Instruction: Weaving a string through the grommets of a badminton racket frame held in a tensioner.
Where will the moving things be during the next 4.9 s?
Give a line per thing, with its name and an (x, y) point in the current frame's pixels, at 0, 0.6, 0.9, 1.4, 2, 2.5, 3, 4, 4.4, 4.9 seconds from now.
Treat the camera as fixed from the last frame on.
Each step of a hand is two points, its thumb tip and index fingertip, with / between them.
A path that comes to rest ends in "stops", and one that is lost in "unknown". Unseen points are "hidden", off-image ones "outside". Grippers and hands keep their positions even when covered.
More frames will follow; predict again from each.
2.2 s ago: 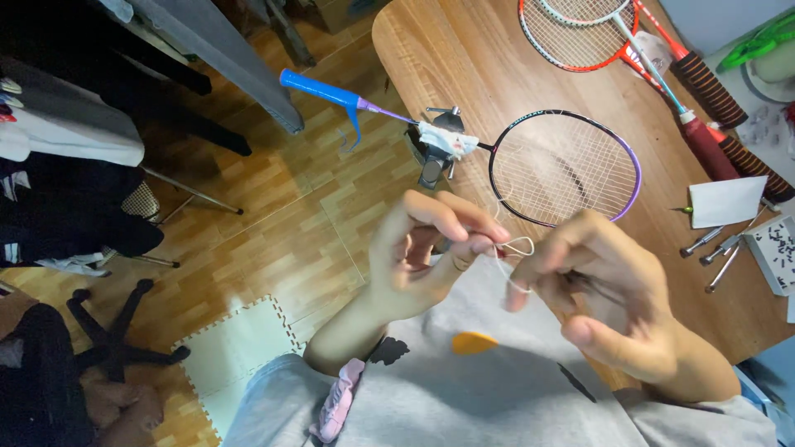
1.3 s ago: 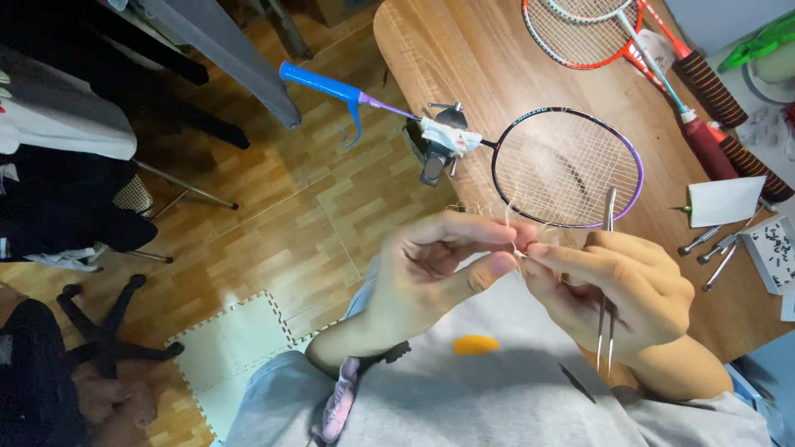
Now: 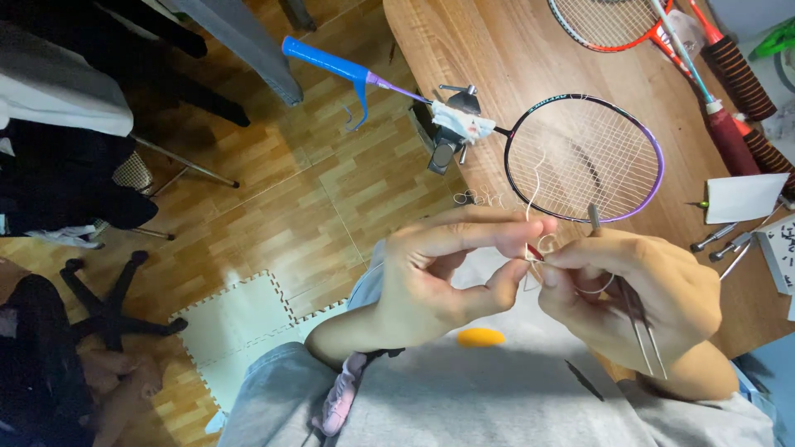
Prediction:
white racket string: (532, 251) (536, 251) (540, 246) (545, 243) (553, 253) (546, 253) (547, 253) (543, 264) (516, 264) (519, 274)
metal tweezers: (627, 296) (619, 297) (620, 291) (610, 295) (644, 316) (635, 312) (613, 304) (625, 313) (689, 344) (543, 297)
left hand: (522, 275)/(527, 237) (523, 273)/(535, 225) (525, 281)/(532, 253) (530, 287)/(547, 253) (533, 297)/(549, 267) (529, 291)/(541, 267) (528, 292)/(542, 269) (527, 307)/(534, 291) (503, 285)/(494, 257) (499, 313)/(501, 299)
right hand: (544, 252)/(566, 245) (547, 255)/(573, 250) (557, 261)/(581, 254) (558, 264)/(577, 259) (561, 273)/(581, 268) (561, 264)/(579, 263) (549, 268)/(575, 267) (557, 272)/(581, 275) (646, 318)/(632, 260) (579, 294)/(571, 272)

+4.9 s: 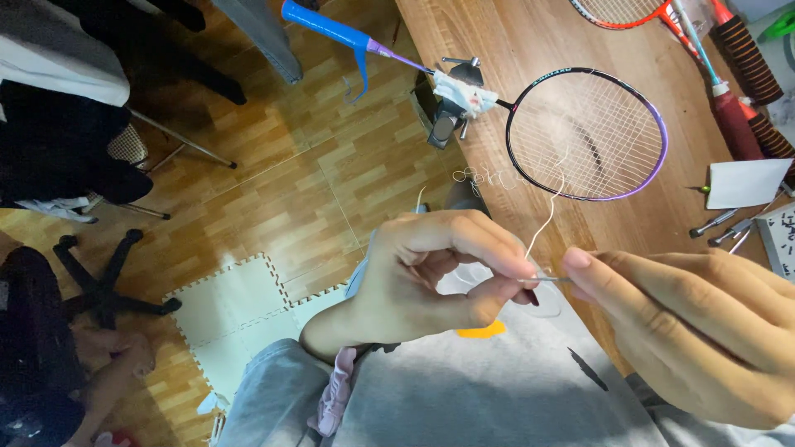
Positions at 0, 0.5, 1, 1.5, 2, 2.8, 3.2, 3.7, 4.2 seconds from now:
white racket string: (529, 255) (534, 258) (538, 255) (536, 258) (527, 276) (533, 264) (546, 269) (535, 270) (537, 271)
metal tweezers: (554, 279) (558, 279) (561, 276) (535, 293) (537, 294) (545, 281) (558, 281) (549, 291) (549, 288)
left hand: (506, 296)/(510, 280) (510, 297)/(517, 282) (513, 294)/(522, 276) (516, 297)/(527, 274) (515, 298)/(523, 233) (526, 276)/(530, 227) (537, 282)/(537, 227) (528, 274)/(524, 224) (531, 275)/(528, 227)
right hand: (591, 278)/(585, 252) (596, 280)/(586, 253) (608, 277)/(592, 249) (556, 305)/(568, 285) (547, 297)/(565, 275) (554, 284)/(563, 253) (564, 287)/(574, 264) (552, 301)/(559, 269) (554, 298)/(565, 269)

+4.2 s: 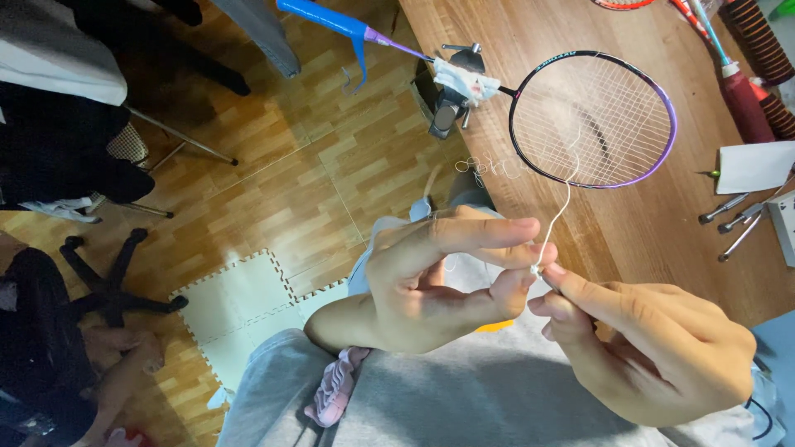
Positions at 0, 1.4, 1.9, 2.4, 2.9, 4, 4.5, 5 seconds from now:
white racket string: (535, 267) (566, 236) (562, 259) (563, 267) (556, 271) (569, 284) (591, 250) (582, 249)
metal tweezers: (549, 283) (562, 269) (570, 274) (577, 278) hidden hidden hidden (711, 307)
left hand: (530, 271)/(525, 222) (560, 279)/(547, 238) (555, 284)/(554, 231) (543, 278)/(540, 232) (541, 286)/(521, 255) (554, 300)/(537, 276) (568, 270)/(557, 245) (569, 261)/(561, 233)
right hand: (555, 293)/(565, 264) (568, 276)/(582, 258) (570, 280)/(579, 273) (572, 281)/(597, 269) (560, 275)/(588, 270) (562, 285)/(602, 279) (627, 263)/(672, 248) (580, 243)/(616, 236)

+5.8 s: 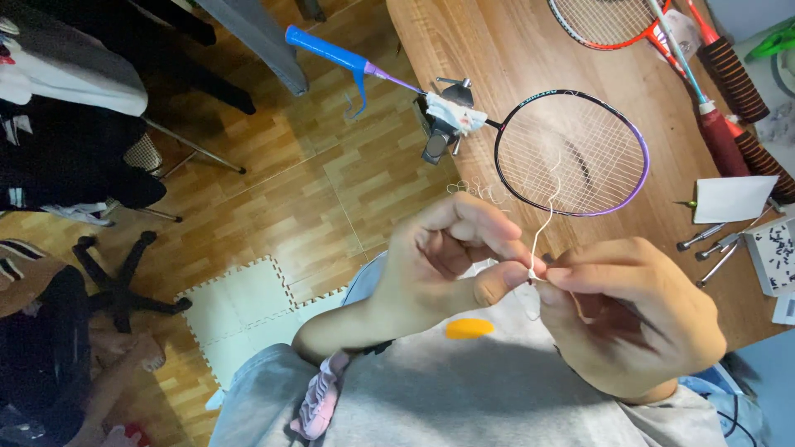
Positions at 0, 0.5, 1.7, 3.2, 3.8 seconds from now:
white racket string: (532, 272) (537, 278) (535, 263) (518, 228) (511, 222)
metal tweezers: (630, 331) (622, 324) hidden (539, 256) (568, 262)
left hand: (511, 278)/(505, 245) (519, 289)/(490, 256) (517, 278)/(494, 243) (511, 231)/(478, 217) (513, 228)/(482, 209)
right hand: (540, 269)/(568, 266) (541, 276)/(569, 272) (546, 262)/(567, 259) (549, 217)/(553, 222) (543, 221)/(541, 199)

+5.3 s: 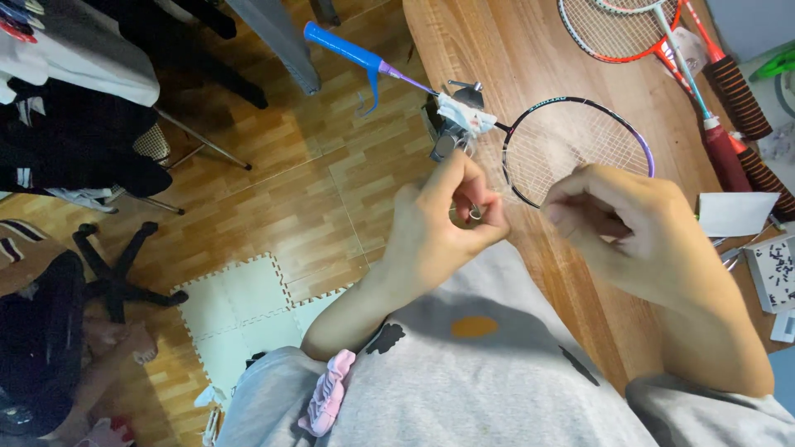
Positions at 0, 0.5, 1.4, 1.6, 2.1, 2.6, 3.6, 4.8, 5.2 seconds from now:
white racket string: (497, 205) (502, 206) (507, 199) (508, 191) (494, 175) (503, 154) (522, 175) (520, 174) (499, 161)
left hand: (506, 205)/(476, 197) (512, 216)/(478, 206) (502, 231)/(468, 207) (501, 230)/(466, 200) (491, 184)/(441, 181) (485, 196)/(446, 165) (506, 187)/(503, 155) (504, 175)/(496, 158) (487, 164)/(476, 153)
right hand: (553, 219)/(557, 210) (577, 199)/(584, 205) (578, 158)/(572, 181) (572, 150)/(567, 174) (546, 154)/(550, 177) (576, 119)/(542, 115) (540, 197)/(546, 168) (687, 174)/(697, 164) (668, 148)/(653, 146)

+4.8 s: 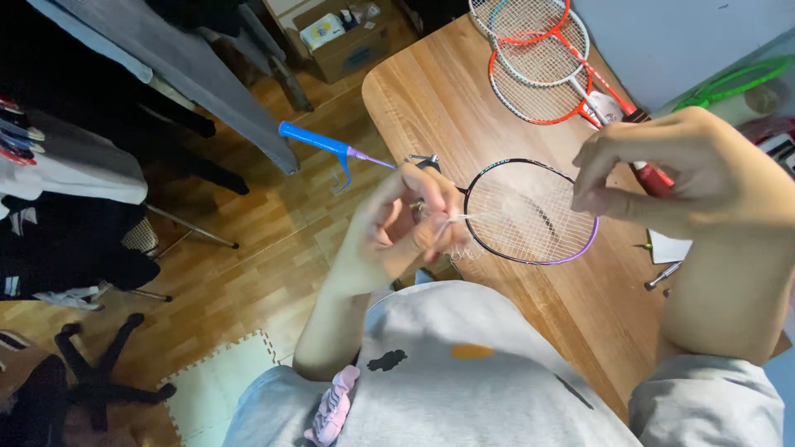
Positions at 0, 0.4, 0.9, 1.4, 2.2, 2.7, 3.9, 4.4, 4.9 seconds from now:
white racket string: (460, 220) (444, 211) (436, 217) (423, 207) (395, 201) (356, 182) (340, 251) (434, 241) (454, 241)
left hand: (444, 222)/(434, 210) (431, 215)/(421, 207) (422, 216)/(431, 199) (371, 203)/(377, 206) (338, 197)/(349, 201) (296, 178)/(312, 186) (284, 281)/(284, 282) (313, 286)/(318, 287) (327, 270)/(338, 265)
right hand: (590, 207)/(596, 198) (575, 187)/(567, 186) (492, 220)/(493, 217) (521, 198)/(522, 197) (542, 186)/(548, 186) (590, 155)/(600, 162) (402, 250)/(397, 246) (429, 311)/(436, 310) (422, 312)/(432, 309)

